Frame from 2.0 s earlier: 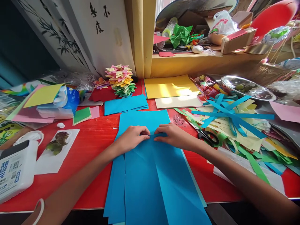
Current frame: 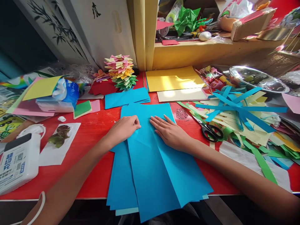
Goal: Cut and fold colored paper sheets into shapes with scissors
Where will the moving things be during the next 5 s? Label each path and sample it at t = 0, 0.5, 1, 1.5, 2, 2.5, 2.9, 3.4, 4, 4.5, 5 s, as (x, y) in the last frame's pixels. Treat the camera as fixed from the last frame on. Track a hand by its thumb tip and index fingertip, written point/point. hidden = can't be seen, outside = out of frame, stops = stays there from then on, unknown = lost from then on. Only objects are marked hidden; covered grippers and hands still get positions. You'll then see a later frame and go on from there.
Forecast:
blue paper piece: (150, 166) (155, 167) (150, 161) (151, 152) (152, 152) (150, 147) (150, 146) (151, 147) (149, 139) (151, 140) (148, 127)
blue paper piece: (182, 162) (183, 164) (179, 159) (181, 152) (181, 153) (181, 153) (181, 153) (181, 154) (178, 148) (179, 149) (171, 122)
left hand: (142, 125)/(139, 128) (142, 128)/(138, 130) (141, 123)/(139, 125) (139, 120)/(137, 119) (140, 122)/(137, 122) (140, 123)/(138, 111) (141, 125)/(140, 111) (140, 126)/(138, 112) (140, 124)/(135, 105) (141, 127)/(136, 107) (138, 116)/(136, 101)
right hand: (155, 132)/(149, 121) (155, 131)/(149, 120) (156, 129)/(151, 118) (157, 128)/(153, 116) unknown

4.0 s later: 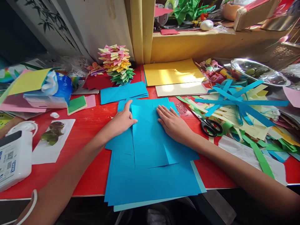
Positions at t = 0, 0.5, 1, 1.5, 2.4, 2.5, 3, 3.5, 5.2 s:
blue paper piece: (147, 135) (149, 136) (146, 123) (146, 123) (143, 120) (143, 120) (142, 120) (143, 121) (140, 115)
blue paper piece: (176, 144) (178, 144) (169, 117) (167, 117) (166, 117) stops
left hand: (138, 120)/(132, 100) (139, 122)/(133, 101) (135, 111)/(132, 95) (137, 117)/(140, 102) (135, 114)/(135, 100) (137, 119)/(135, 102) (137, 123)/(136, 105) (137, 124)/(136, 107) (137, 124)/(129, 102)
right hand: (157, 120)/(156, 109) (158, 119)/(156, 109) (156, 121)/(155, 109) (157, 119)/(154, 109) (156, 122)/(154, 110) (156, 122)/(154, 110) (156, 123)/(155, 111) (156, 122)/(155, 111) (152, 129)/(153, 113)

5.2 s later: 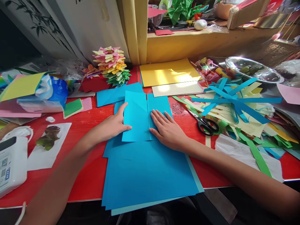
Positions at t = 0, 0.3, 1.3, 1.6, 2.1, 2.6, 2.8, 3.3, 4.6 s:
blue paper piece: (136, 117) (135, 118) (119, 103) (111, 96) (128, 122) (146, 133) (146, 133) (146, 133) hidden
blue paper piece: (161, 116) hidden hidden (161, 116) (161, 114) (171, 122) (162, 128) (147, 138) (151, 143)
blue paper piece: (116, 145) (116, 145) (116, 145) (116, 145) (116, 145) (116, 145) (118, 135) (115, 138) hidden

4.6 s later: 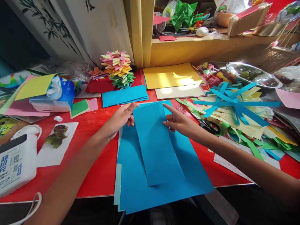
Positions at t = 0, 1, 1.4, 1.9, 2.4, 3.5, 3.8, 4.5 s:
blue paper piece: (156, 142) (60, 100) (46, 143) (126, 148) (130, 150) (139, 135) (134, 132) (134, 96)
blue paper piece: hidden (158, 138) (131, 140) hidden hidden (121, 146) (117, 146) hidden
left hand: (137, 105)/(140, 107) (75, 84)/(77, 95) (101, 93)/(99, 101) (135, 112)/(136, 114) (136, 113)/(134, 112) (134, 108)/(133, 107) (132, 104)/(131, 104) (121, 94)/(116, 97)
right hand: (163, 122)/(161, 104) (141, 114)/(132, 102) (137, 105)/(135, 99) (151, 106)/(148, 103) (146, 109)/(143, 103) (146, 108)/(142, 104) (142, 107)/(141, 97) (151, 109)/(150, 90)

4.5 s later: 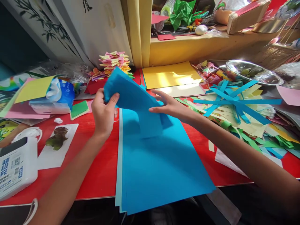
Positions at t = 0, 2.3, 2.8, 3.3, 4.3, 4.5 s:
blue paper piece: (134, 97) (125, 94) hidden hidden hidden hidden
stack of narrow blue paper strips: (122, 97) (122, 97) (122, 94) (122, 86) (155, 107) (155, 108)
left hand: (120, 94)/(115, 98) (109, 98)/(104, 94) unknown
right hand: (151, 109)/(149, 90) (141, 91)/(142, 89) (142, 91)/(144, 86) (145, 88)/(143, 85) (173, 109)/(171, 95) (175, 109)/(170, 97)

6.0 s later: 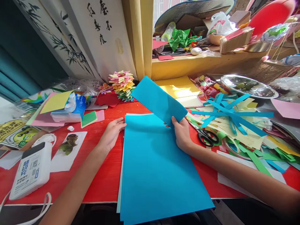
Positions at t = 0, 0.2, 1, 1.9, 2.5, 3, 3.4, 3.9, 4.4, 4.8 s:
stack of narrow blue paper strips: (158, 100) (159, 99) (152, 119) stops
left hand: (129, 124)/(128, 118) (133, 126)/(130, 120) (133, 124)/(131, 121) (135, 127)/(135, 123) (134, 126)/(127, 113) (130, 125)/(129, 114) (130, 124)/(125, 114) (130, 124)/(126, 115) (132, 124)/(130, 118) (131, 122)/(130, 116)
right hand: (173, 116)/(173, 120) (173, 115)/(170, 117) (171, 120)/(169, 122) (169, 122)/(165, 120) (172, 119)/(171, 106) (174, 118)/(171, 106) (175, 117)/(170, 111) (176, 116)/(175, 103) (173, 117)/(167, 112) (174, 116)/(169, 114)

